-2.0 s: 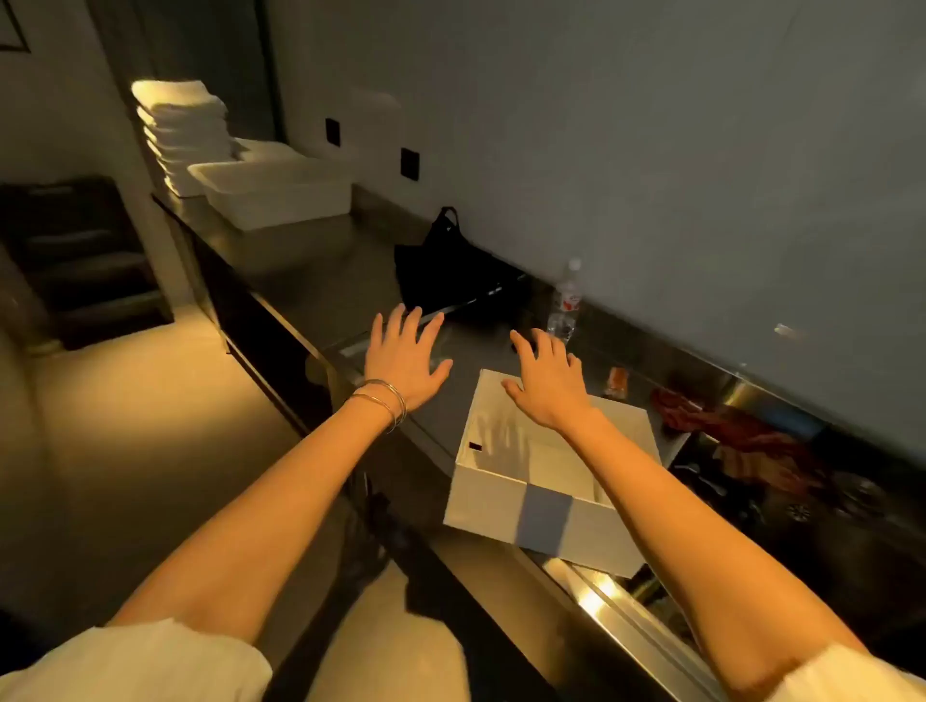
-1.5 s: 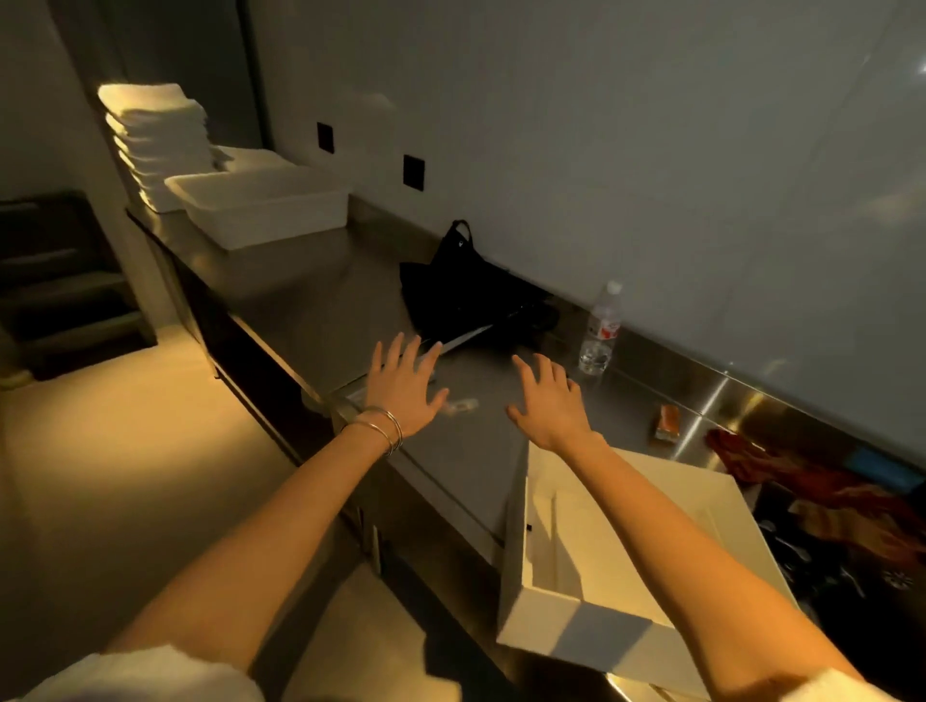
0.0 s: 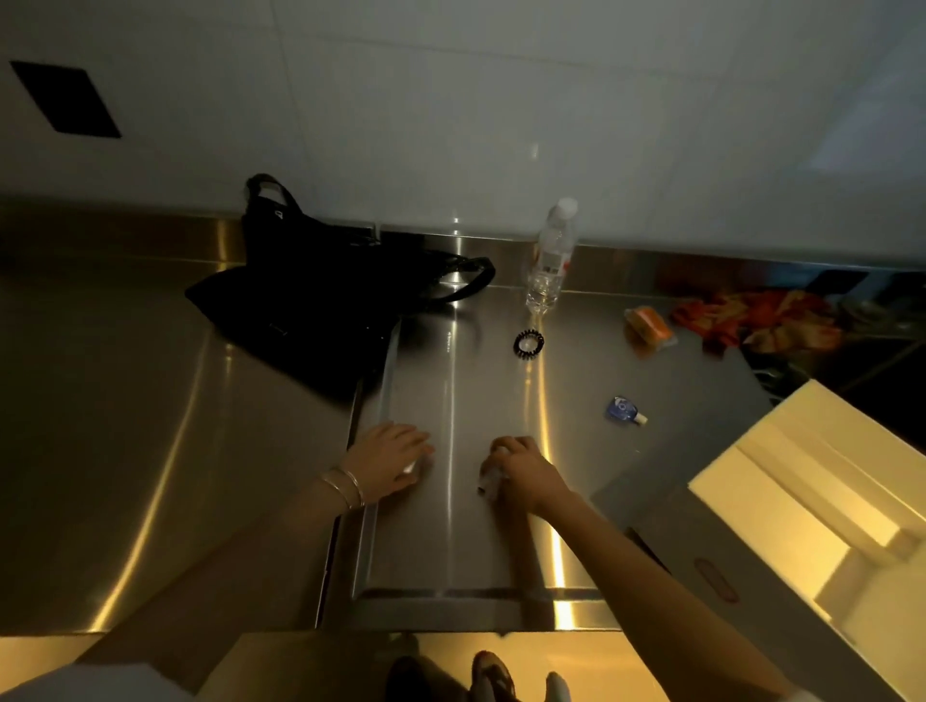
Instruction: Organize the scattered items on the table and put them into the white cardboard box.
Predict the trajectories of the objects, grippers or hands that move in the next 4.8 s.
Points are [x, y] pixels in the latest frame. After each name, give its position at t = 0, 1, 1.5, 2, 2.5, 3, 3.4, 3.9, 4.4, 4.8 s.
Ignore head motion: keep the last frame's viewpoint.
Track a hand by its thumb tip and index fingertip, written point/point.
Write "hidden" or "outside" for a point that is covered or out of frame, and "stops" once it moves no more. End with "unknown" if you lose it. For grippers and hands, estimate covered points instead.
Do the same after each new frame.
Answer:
white cardboard box: [810, 543] [810, 543] [810, 543] [810, 543] [810, 543] [810, 543] [810, 543] [810, 543] [817, 536] [803, 450]
black handbag: [311, 301] [311, 301] [311, 301] [311, 301] [314, 290] [326, 281] [406, 298] [301, 400] stops
clear plastic water bottle: [550, 258] [550, 258] [550, 258] [550, 258] [544, 257] [544, 281] [555, 287] stops
orange snack packet: [650, 327] [650, 327] [639, 323] [536, 335] [522, 345] stops
small blue dropper bottle: [625, 411] [586, 384] [563, 379] stops
silver earbud case: [411, 466] [509, 368] [498, 383] stops
small translucent tube: [489, 483] [525, 416] stops
black spiral hair tie: [528, 343] [528, 343] [528, 342] [491, 335] [479, 335] [479, 335] hidden hidden hidden hidden
left hand: [398, 498]/[419, 462] [517, 367]/[527, 348] [515, 371]/[531, 346] [487, 340]/[481, 344] [406, 329]/[416, 293] [405, 294]/[411, 279] [486, 323]/[497, 306] [569, 412]/[590, 398] [680, 514]/[690, 505] [687, 479]/[686, 482]
right hand: [507, 476]/[483, 463] [587, 389]/[584, 378] [636, 342]/[648, 312] [547, 340]/[541, 323] [527, 266]/[555, 238] [523, 335]/[570, 298] [542, 370]/[581, 324] [659, 467]/[688, 421] [716, 546]/[705, 529] [704, 513]/[679, 478]

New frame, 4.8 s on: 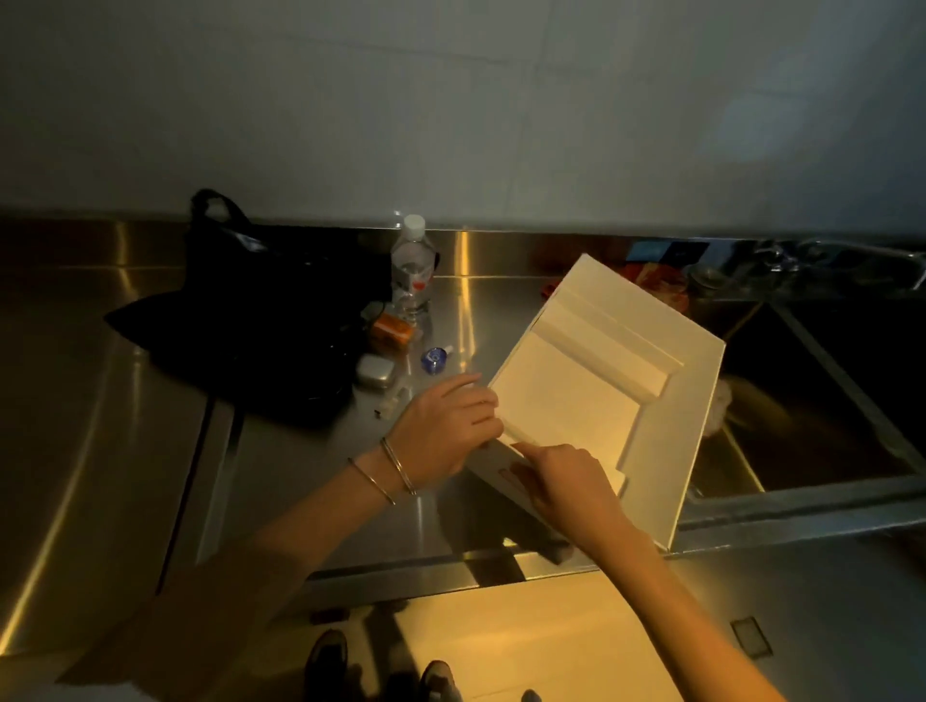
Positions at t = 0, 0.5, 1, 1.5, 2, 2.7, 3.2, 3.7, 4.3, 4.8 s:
white cardboard box: [608, 398] [209, 323] outside outside outside outside outside outside outside [9, 530]
small translucent tube: [392, 402] [392, 402] [392, 402] [392, 402] [392, 402] [392, 402] [394, 407] [282, 390] [121, 440] [152, 471]
left hand: [490, 433]/[491, 436] [137, 479]/[125, 478] outside outside outside [356, 413]/[364, 397] [312, 434]/[318, 415] [105, 480]/[100, 438] [24, 594]/[14, 561] [113, 664]/[71, 628]
right hand: [508, 462]/[491, 434] [184, 476]/[150, 453] outside outside [75, 493]/[74, 465] [423, 397]/[402, 382] [400, 416]/[393, 396] [245, 394]/[246, 376] [30, 449]/[15, 427] [111, 505]/[102, 502]

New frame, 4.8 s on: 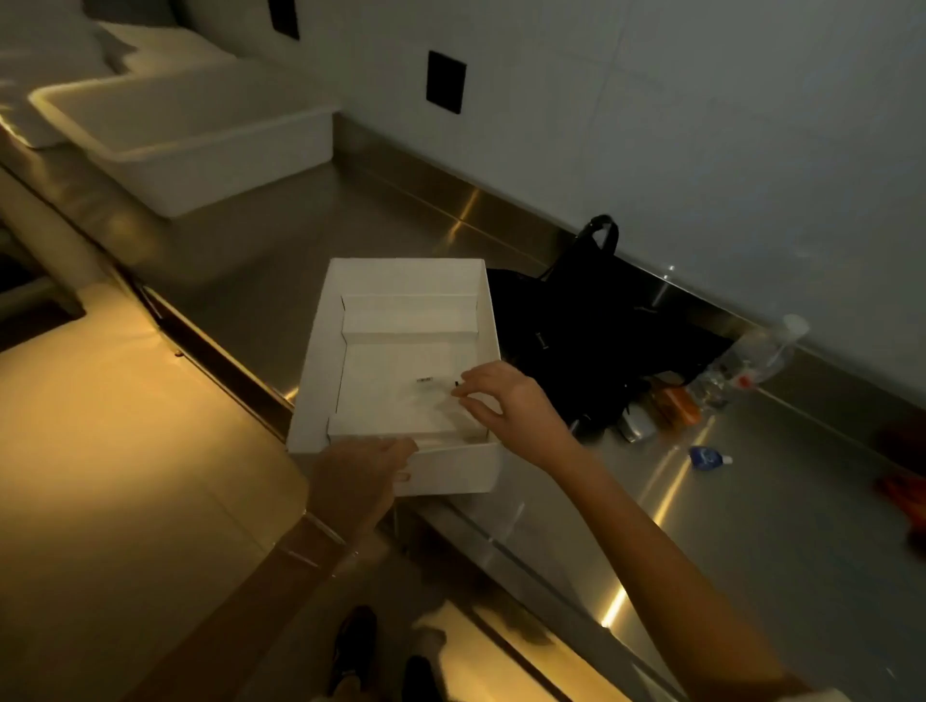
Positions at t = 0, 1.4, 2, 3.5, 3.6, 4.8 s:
white cardboard box: [405, 373] [873, 645] [893, 578] stops
small blue dropper bottle: [706, 457] [706, 457] [725, 456] [870, 517] [839, 531] [839, 531]
silver earbud case: [634, 424] [634, 424] [634, 424] [634, 424] [634, 424] [856, 470]
small translucent tube: [437, 385] [799, 606] stops
left hand: [401, 500]/[402, 458] [744, 663]/[761, 645] [737, 469]/[746, 466] [822, 528]/[892, 529] [825, 523]/[887, 527] [853, 494]/[893, 461]
right hand: [465, 400]/[459, 394] outside [803, 603]/[810, 602] [818, 623]/[844, 617] [820, 621]/[843, 624] [826, 614]/[831, 598]

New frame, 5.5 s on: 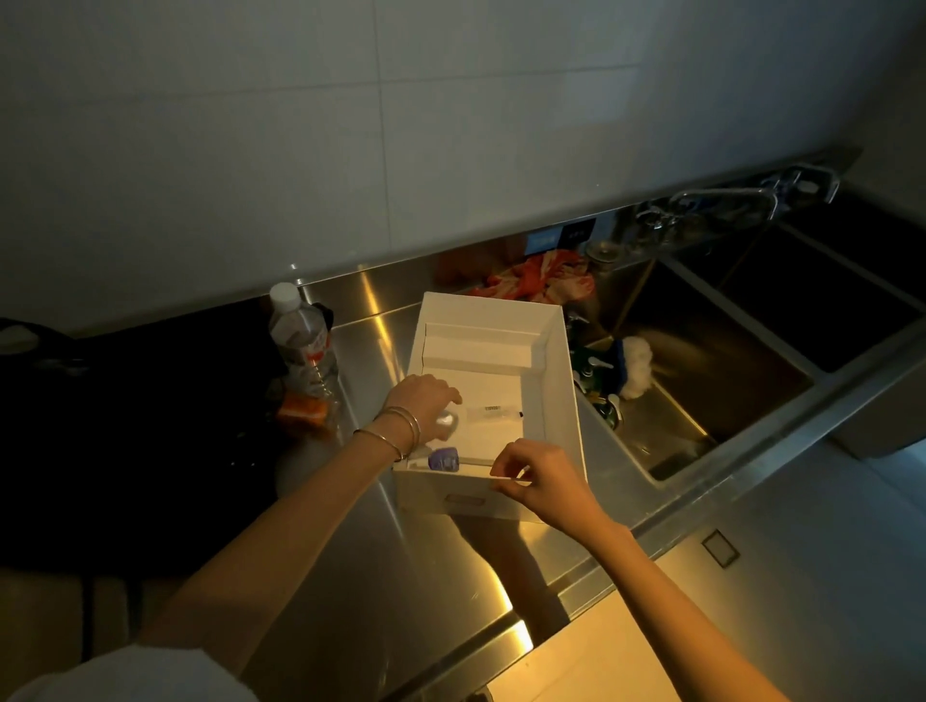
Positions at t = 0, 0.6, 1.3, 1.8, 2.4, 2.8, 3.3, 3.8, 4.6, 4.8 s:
clear plastic water bottle: [304, 342] [304, 342] [304, 342] [304, 342] [304, 342] [300, 333] [311, 336] [474, 298] [529, 368] [537, 363]
orange snack packet: [304, 411] [320, 407] [335, 403] [466, 415] [449, 441] stops
silver earbud case: [446, 421] [450, 385] stops
left hand: [454, 421]/[459, 395] [308, 438]/[328, 417] [323, 428]/[336, 403] [472, 407]/[491, 379] [409, 410]/[417, 370] [323, 378]/[290, 322] [337, 332]/[290, 306] [493, 309]/[460, 244] [546, 347]/[520, 336] [546, 351]/[535, 327]
right hand: [492, 480]/[493, 475] [462, 476]/[456, 471] [479, 479]/[480, 474] [506, 484]/[512, 475] [477, 478]/[491, 470] [470, 471]/[488, 475] [471, 468]/[487, 476] [471, 477]/[489, 475] stops

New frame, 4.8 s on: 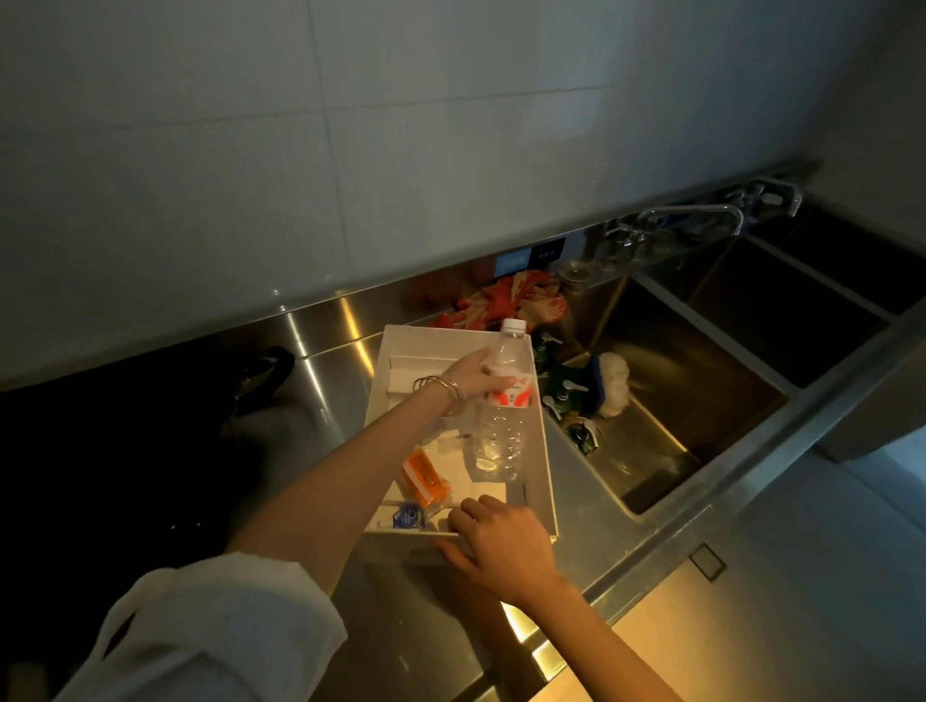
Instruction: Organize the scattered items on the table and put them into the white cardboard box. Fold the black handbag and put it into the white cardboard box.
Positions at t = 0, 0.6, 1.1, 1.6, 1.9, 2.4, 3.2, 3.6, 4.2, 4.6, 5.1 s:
white cardboard box: [457, 443] [457, 449] [404, 483] [401, 498] stops
black handbag: [109, 499] outside outside outside outside outside outside stops
clear plastic water bottle: [505, 400] [441, 423] stops
black spiral hair tie: hidden hidden hidden hidden [130, 537] [160, 525] [194, 511] [208, 512] [218, 448] [371, 437] [342, 457]
left hand: [513, 387]/[502, 359] [210, 485]/[215, 451] [176, 526]/[147, 475] outside/[1, 519] outside outside [179, 522]/[172, 480] [198, 506]/[198, 491] [187, 415]/[197, 411] [356, 432]/[350, 420] [281, 459]/[289, 437]
right hand: [438, 538]/[454, 534] [349, 537]/[357, 521] [271, 602]/[275, 586] [176, 518]/[98, 457] [139, 487]/[108, 470] [158, 587]/[110, 563] [260, 521]/[236, 497] [259, 520]/[238, 498] [339, 499]/[320, 473] [418, 505]/[402, 473] [379, 525]/[357, 493]

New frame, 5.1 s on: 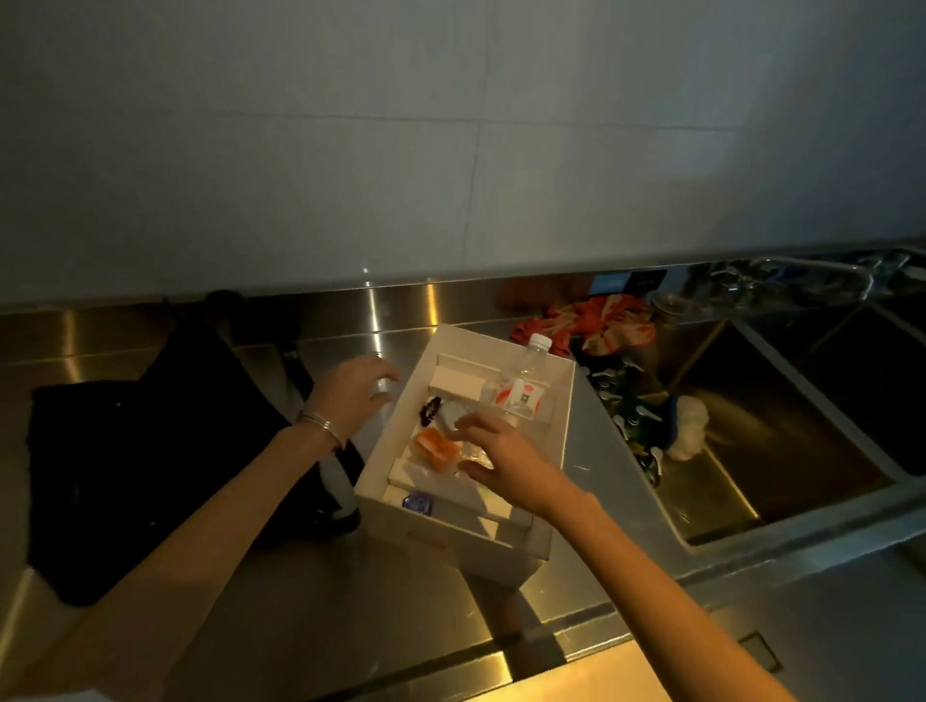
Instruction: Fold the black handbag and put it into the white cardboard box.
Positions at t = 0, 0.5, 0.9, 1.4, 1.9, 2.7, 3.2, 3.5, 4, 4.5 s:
black handbag: [166, 456] [183, 466] [182, 462] [175, 478] [155, 478] [155, 458] [235, 328] [414, 392] [475, 439] [474, 440]
left hand: [388, 391]/[397, 376] [179, 460]/[184, 386] [162, 422]/[161, 340] [200, 372]/[213, 328] [177, 412]/[196, 422] [85, 445]/[39, 378] [185, 291]/[158, 202] [400, 348]/[393, 266] [487, 388]/[492, 352] [432, 485]/[467, 418]
right hand: [457, 462]/[445, 431] [280, 496]/[265, 430] [281, 525]/[261, 434] [254, 437]/[247, 401] [234, 424]/[221, 364] [170, 410]/[171, 369] [253, 286]/[266, 198] [449, 352]/[483, 282] [508, 429]/[525, 384] [492, 467]/[508, 402]

